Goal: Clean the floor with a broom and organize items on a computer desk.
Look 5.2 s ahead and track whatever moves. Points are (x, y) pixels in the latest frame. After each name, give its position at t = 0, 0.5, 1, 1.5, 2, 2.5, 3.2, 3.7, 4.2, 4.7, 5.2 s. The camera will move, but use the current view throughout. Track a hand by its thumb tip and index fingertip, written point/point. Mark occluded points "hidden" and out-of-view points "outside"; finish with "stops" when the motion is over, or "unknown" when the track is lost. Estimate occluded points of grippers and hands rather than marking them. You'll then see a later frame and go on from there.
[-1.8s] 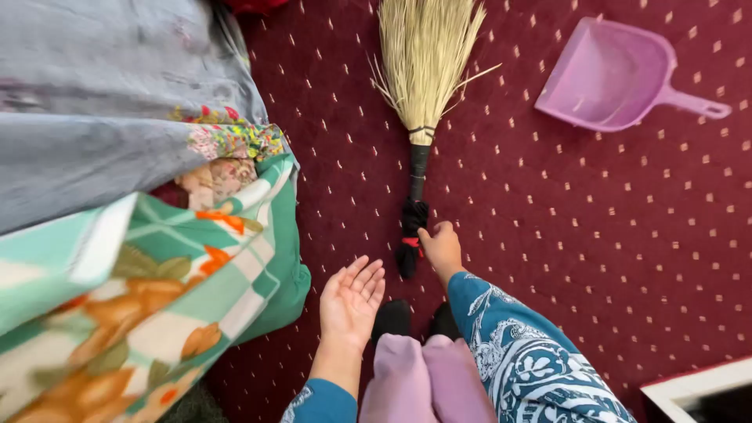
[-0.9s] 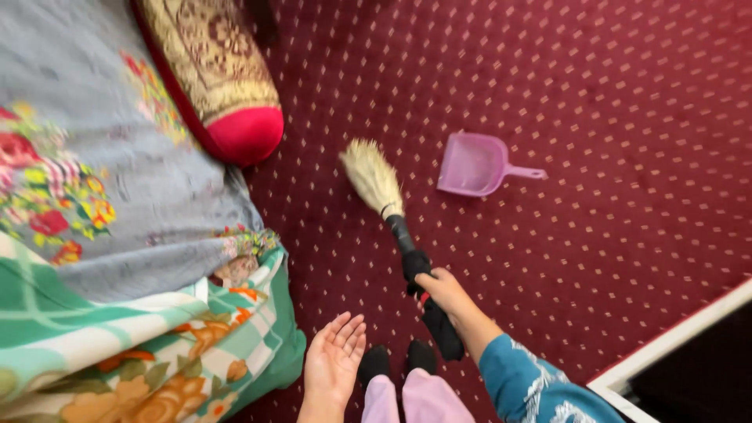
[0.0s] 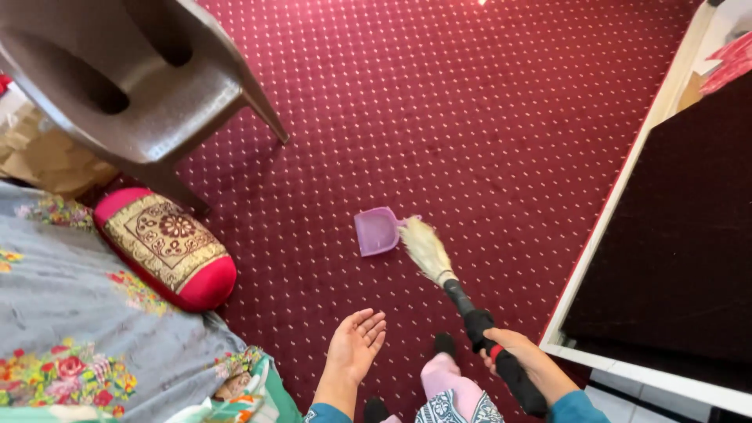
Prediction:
straw hand broom with black handle: (456, 291) (529, 224) (502, 79) outside outside outside outside outside outside outside outside
left hand: (357, 314)/(371, 311) (415, 211)/(426, 211) (399, 84)/(409, 85) outside outside outside outside outside outside outside outside
right hand: (487, 331)/(484, 341) (558, 246)/(548, 264) (539, 93)/(526, 112) outside outside outside outside outside outside outside outside

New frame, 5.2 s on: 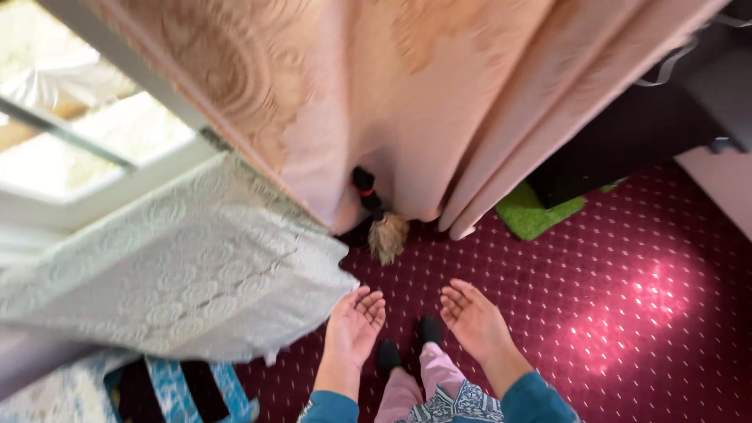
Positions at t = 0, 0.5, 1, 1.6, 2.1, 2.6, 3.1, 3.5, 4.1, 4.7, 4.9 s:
glass ball lamp with wooden base and white cord: (658, 21) (658, 21) (658, 21) (658, 21) (658, 21) (623, 41) (629, 40) (624, 48) (645, 14) outside outside
left hand: (355, 294)/(365, 291) (469, 262)/(481, 263) (590, 215)/(599, 218) (581, 135)/(565, 135) (631, 75)/(607, 27) (614, 81)/(596, 44) (624, 75)/(603, 38) (615, 76)/(603, 47) (632, 45)/(619, 13) outside outside
right hand: (469, 288)/(455, 284) (652, 282)/(629, 275) outside outside outside outside outside outside outside/(748, 89) outside/(742, 61) outside

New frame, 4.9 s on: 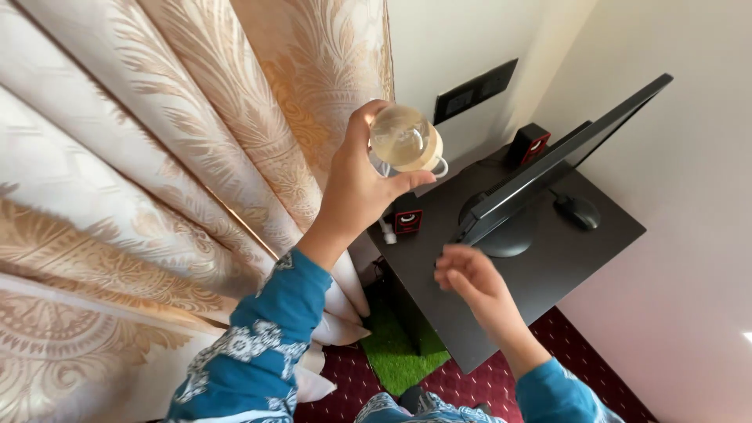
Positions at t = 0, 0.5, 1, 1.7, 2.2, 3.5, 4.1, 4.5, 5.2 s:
glass ball lamp with wooden base and white cord: (405, 140) (459, 223) (544, 275) outside outside outside outside stops
left hand: (433, 178)/(389, 109) (498, 346)/(468, 167) (708, 384)/(642, 271) outside outside outside outside outside (513, 388)/(514, 381)
right hand: (452, 274)/(446, 251) (377, 255)/(379, 208) outside outside outside outside outside outside outside/(732, 369)

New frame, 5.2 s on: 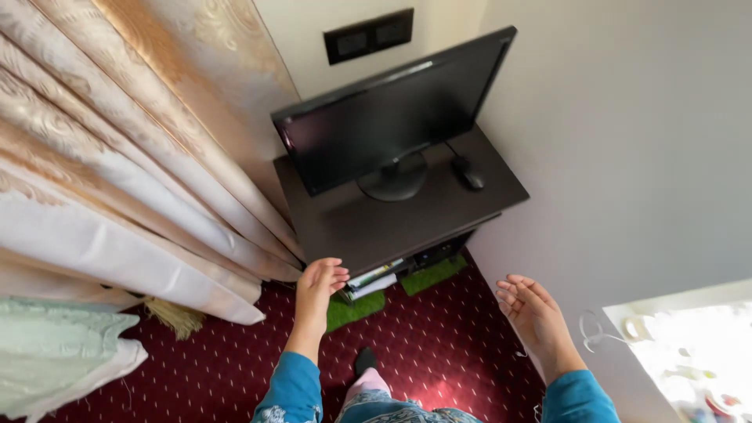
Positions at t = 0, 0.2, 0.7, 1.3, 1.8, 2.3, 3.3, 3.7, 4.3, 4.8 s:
black computer monitor: (394, 120) (394, 120) (396, 117) (412, 123) (379, 127) (202, 260) outside outside hidden hidden
left hand: (329, 262)/(338, 262) (278, 221)/(292, 217) (267, 142)/(278, 127) (272, 159)/(286, 154) (212, 220)/(213, 206) outside outside outside unknown
right hand: (522, 285)/(512, 279) (498, 245)/(487, 241) (526, 112)/(513, 111) (514, 44)/(502, 49) (475, 25)/(464, 29) (260, 95)/(244, 95) outside outside outside unknown

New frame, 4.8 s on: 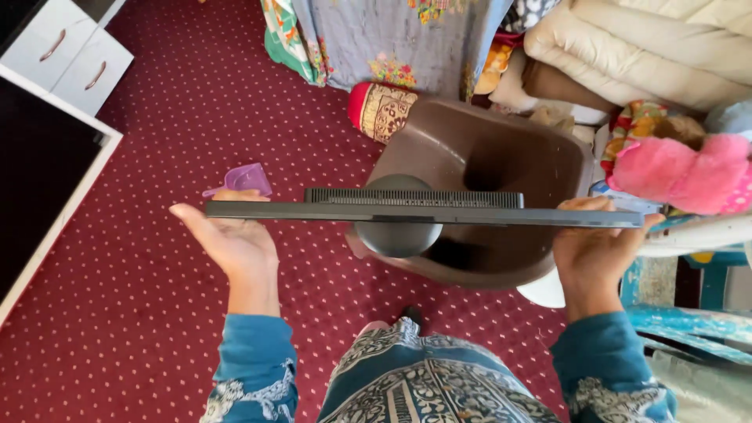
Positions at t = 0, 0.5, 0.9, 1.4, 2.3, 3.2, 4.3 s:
black computer monitor: (417, 214) (420, 155) (424, 152) (431, 153) (439, 171) (487, 157) (487, 157)
left hand: (170, 220)/(231, 200) (302, 143)/(315, 146) (322, 140)/(331, 143) (331, 140)/(342, 144) (341, 137)/(358, 138) (392, 115)/(395, 106) (566, 323)/(571, 329)
right hand: (667, 223)/(597, 225) (556, 185)/(531, 193) (534, 198)/(521, 204) (532, 207)/(520, 208) (531, 242)/(504, 237) (565, 298)/(535, 275) outside

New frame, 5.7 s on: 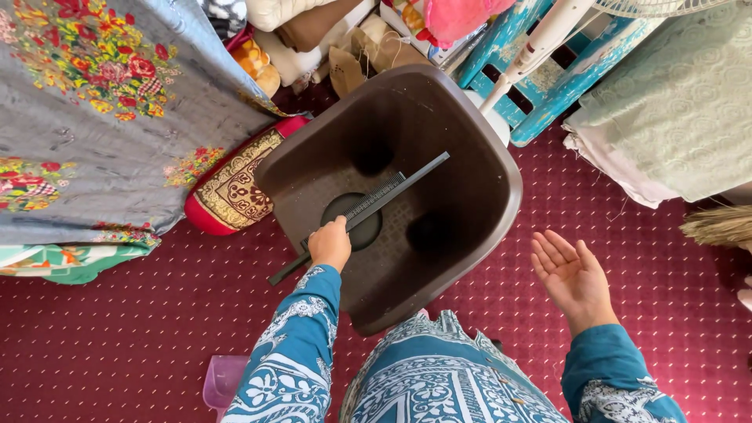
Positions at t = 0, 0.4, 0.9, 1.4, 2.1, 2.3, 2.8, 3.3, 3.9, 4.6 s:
black computer monitor: (362, 215) (366, 216) (370, 199) (370, 199) hidden hidden hidden hidden hidden hidden
left hand: (346, 234)/(342, 227) (353, 235)/(345, 220) (427, 202)/(422, 182) (595, 262)/(596, 252) outside outside outside outside outside outside
right hand: (582, 240)/(547, 231) (584, 239)/(549, 230) (628, 269)/(590, 254) (750, 383)/(708, 346) outside outside outside outside outside outside

